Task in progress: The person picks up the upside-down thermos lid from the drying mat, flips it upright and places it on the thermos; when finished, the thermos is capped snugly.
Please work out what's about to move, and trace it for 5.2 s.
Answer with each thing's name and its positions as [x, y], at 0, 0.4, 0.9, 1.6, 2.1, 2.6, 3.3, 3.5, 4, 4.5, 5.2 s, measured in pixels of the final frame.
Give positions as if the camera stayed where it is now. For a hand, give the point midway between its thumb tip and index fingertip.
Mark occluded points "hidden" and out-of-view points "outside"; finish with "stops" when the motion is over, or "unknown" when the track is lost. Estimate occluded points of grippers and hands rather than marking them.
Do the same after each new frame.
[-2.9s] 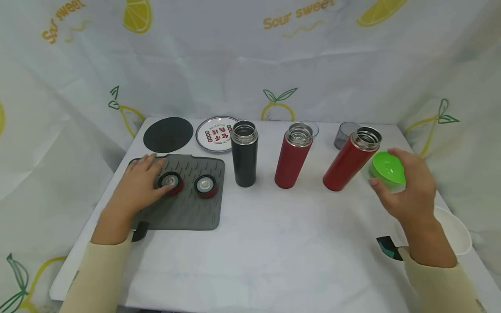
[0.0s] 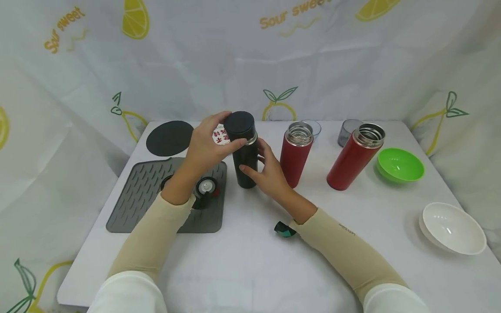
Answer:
red thermos lid with steel top: [166, 183] [166, 183] [166, 183] [166, 183] [166, 183] [166, 183] [166, 183] [166, 183] [174, 185] [245, 196] [270, 189]
right hand: [253, 151] [252, 151] [254, 153] [254, 153] [254, 152] [254, 153] [254, 153] [255, 154] [261, 178] [261, 187] [284, 178]

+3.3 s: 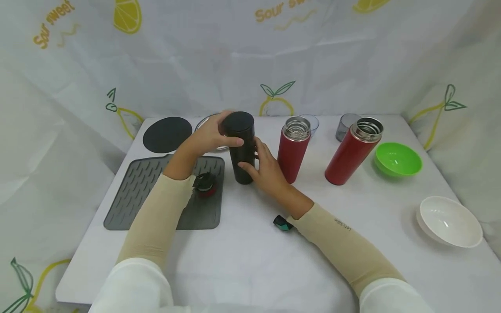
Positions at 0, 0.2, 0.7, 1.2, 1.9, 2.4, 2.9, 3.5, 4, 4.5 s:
red thermos lid with steel top: [164, 183] [164, 183] [169, 182] [240, 192] [265, 180] [296, 135] [299, 121] stops
left hand: [248, 131] [224, 151] [179, 181] [249, 184] [275, 169] [302, 129] [306, 120] [298, 120] [302, 119] [291, 123]
right hand: [251, 149] [252, 151] [258, 174] [259, 183] [281, 174] [305, 142] [300, 144] stops

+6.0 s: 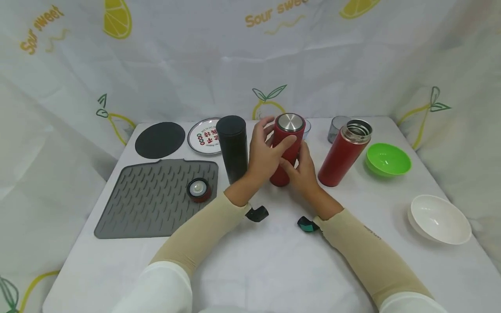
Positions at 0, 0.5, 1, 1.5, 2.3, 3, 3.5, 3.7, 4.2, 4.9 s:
red thermos lid with steel top: [198, 190] [198, 190] [198, 190] [198, 190] [198, 186] [240, 185] [267, 175] [269, 174] [271, 170] [356, 138]
left hand: [292, 124] [304, 121] [292, 126] [301, 122] [213, 182] [248, 185] [274, 180] [269, 172] [280, 167] [362, 136]
right hand: [290, 146] [291, 145] [292, 147] [291, 145] [292, 161] [287, 180] [272, 174] [275, 173] [291, 163] [357, 138]

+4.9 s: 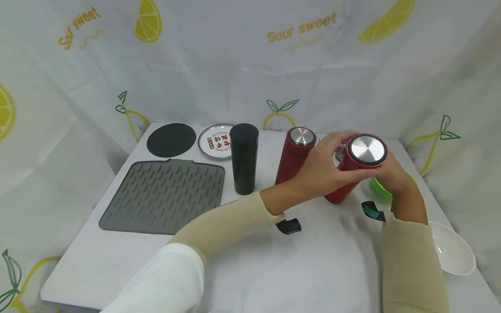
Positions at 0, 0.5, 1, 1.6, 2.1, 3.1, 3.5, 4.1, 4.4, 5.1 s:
red thermos lid with steel top: [366, 154] [365, 140] stops
left hand: [372, 153] [374, 140] [374, 139] [372, 140] [371, 136] [369, 137] [366, 133] [362, 136] [376, 136] [375, 137]
right hand: [366, 155] [355, 158] stops

